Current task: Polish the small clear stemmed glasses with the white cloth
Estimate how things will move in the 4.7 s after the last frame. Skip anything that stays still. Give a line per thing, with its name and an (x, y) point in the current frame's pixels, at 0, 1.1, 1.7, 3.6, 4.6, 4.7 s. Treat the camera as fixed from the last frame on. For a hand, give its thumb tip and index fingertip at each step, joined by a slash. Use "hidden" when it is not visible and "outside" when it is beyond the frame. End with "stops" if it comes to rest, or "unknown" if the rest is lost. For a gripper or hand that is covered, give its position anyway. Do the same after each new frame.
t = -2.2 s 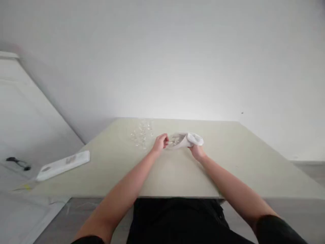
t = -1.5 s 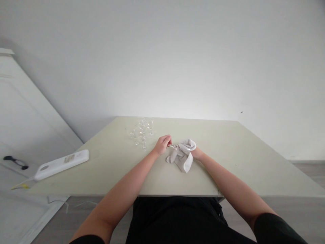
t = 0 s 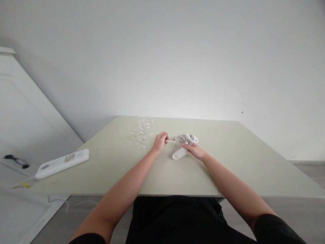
white cloth: (185, 145) (186, 145) (192, 139) (187, 146) (182, 154) (183, 151)
small clear stemmed glass: (179, 141) (179, 141) (186, 138) (175, 138) stops
left hand: (168, 135)/(167, 140) (169, 135)/(168, 140) (184, 149)/(181, 144) (178, 140)/(174, 131) (177, 140)/(176, 134) (179, 141)/(176, 135)
right hand: (181, 145)/(179, 144) (181, 145)/(181, 142) (186, 137)/(183, 136) (177, 146)/(176, 144) (177, 149)/(177, 150) (176, 149)/(176, 149)

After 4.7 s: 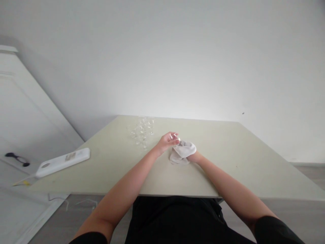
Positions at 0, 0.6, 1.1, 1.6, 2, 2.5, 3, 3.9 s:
white cloth: (183, 151) (180, 156) (182, 153) (186, 146) (188, 143) (178, 155) (181, 155) (184, 144)
small clear stemmed glass: (176, 140) (176, 138) (174, 136) (177, 138) (178, 137) (187, 128) (197, 129) (200, 128)
small clear stemmed glass: (143, 137) (143, 137) (143, 137) (143, 137) (143, 137) (143, 137) (143, 137) (147, 130)
left hand: (179, 141)/(177, 135) (177, 140)/(176, 133) (173, 138)/(175, 129) (181, 145)/(178, 131) (182, 145)/(178, 129) (192, 127)/(186, 121) (203, 129)/(196, 122) (156, 127)/(153, 124)
right hand: (177, 149)/(177, 149) (176, 150)/(175, 150) (181, 142)/(179, 145) (181, 142)/(181, 139) (182, 139)/(182, 141) (175, 154)/(173, 156) (174, 156)/(170, 153) (177, 144)/(179, 144)

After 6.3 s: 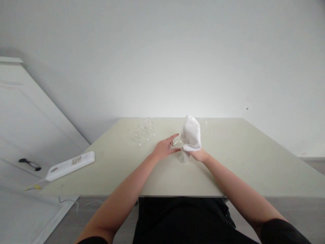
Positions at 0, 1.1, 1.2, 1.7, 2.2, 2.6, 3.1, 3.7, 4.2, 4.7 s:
white cloth: (191, 135) (177, 143) (179, 141) (182, 144) (186, 151) (181, 144) (179, 143) (184, 146) (185, 147) (187, 156)
left hand: (180, 150)/(178, 137) (179, 151)/(176, 143) (179, 149)/(175, 142) (171, 136)/(170, 143) (171, 139)/(172, 143) (172, 137)/(172, 140) unknown
right hand: (182, 150)/(178, 136) (177, 147)/(179, 137) (179, 144)/(182, 137) (180, 144)/(183, 138) (180, 142)/(182, 141) (179, 147)/(181, 139) (178, 151)/(180, 140) (178, 150)/(181, 139) (188, 137)/(182, 132) (180, 151)/(182, 150)

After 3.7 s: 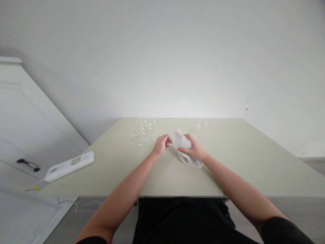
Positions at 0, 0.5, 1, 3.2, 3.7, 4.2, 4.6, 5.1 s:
white cloth: (183, 146) (185, 147) (187, 156) (191, 141) (186, 149) (184, 153) stops
small clear stemmed glass: (181, 143) (178, 141) (182, 147) (187, 139) (175, 142) stops
left hand: (169, 135)/(170, 143) (167, 133)/(168, 141) (171, 136)/(171, 144) (180, 145)/(179, 147) (177, 145)/(177, 141) (175, 144)/(177, 136) stops
right hand: (178, 150)/(180, 139) (188, 137)/(182, 132) (180, 151)/(182, 150) (184, 141)/(183, 143) (176, 156)/(176, 157) (175, 157)/(176, 161) (176, 153)/(175, 161) (174, 155)/(176, 162)

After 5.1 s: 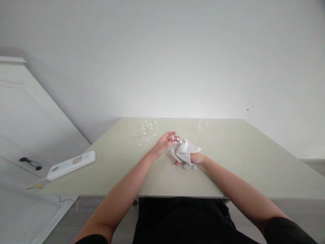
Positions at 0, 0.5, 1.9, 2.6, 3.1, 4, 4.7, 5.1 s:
white cloth: (185, 153) (185, 153) (187, 154) (189, 158) (187, 167) (190, 169) (189, 150) (189, 151)
small clear stemmed glass: (176, 140) (176, 141) (175, 137) (173, 134) (202, 133) (206, 133) stops
left hand: (176, 143)/(176, 134) (177, 145)/(177, 135) (178, 144)/(173, 130) (175, 139)/(167, 125) (207, 136)/(200, 126) (210, 135)/(202, 125) (147, 126)/(137, 121) (147, 136)/(132, 127)
right hand: (175, 155)/(176, 162) (175, 156)/(175, 161) (181, 143)/(176, 145) (178, 155)/(178, 157) (178, 164)/(173, 161) (177, 161)/(174, 160) (194, 137)/(183, 144) (194, 136)/(182, 143)

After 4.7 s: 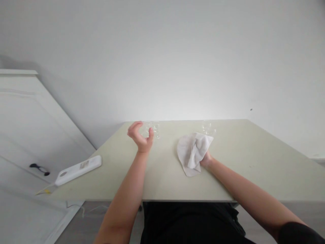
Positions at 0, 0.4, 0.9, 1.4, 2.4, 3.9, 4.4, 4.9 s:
small clear stemmed glass: (142, 138) (142, 138) (127, 134) (187, 145) (189, 143) stops
left hand: (151, 129)/(142, 124) (152, 139)/(137, 131) (137, 131)/(122, 129) (187, 152)/(188, 139) (180, 139)/(178, 142) (181, 141)/(180, 142) (182, 143)/(180, 143) (180, 138)/(180, 142)
right hand: (199, 138)/(188, 146) (198, 138)/(186, 145) (197, 137)/(186, 146) (188, 143)/(187, 139) (190, 140)/(189, 140) (190, 140)/(188, 141) (189, 140)/(188, 142) (189, 143)/(189, 138)

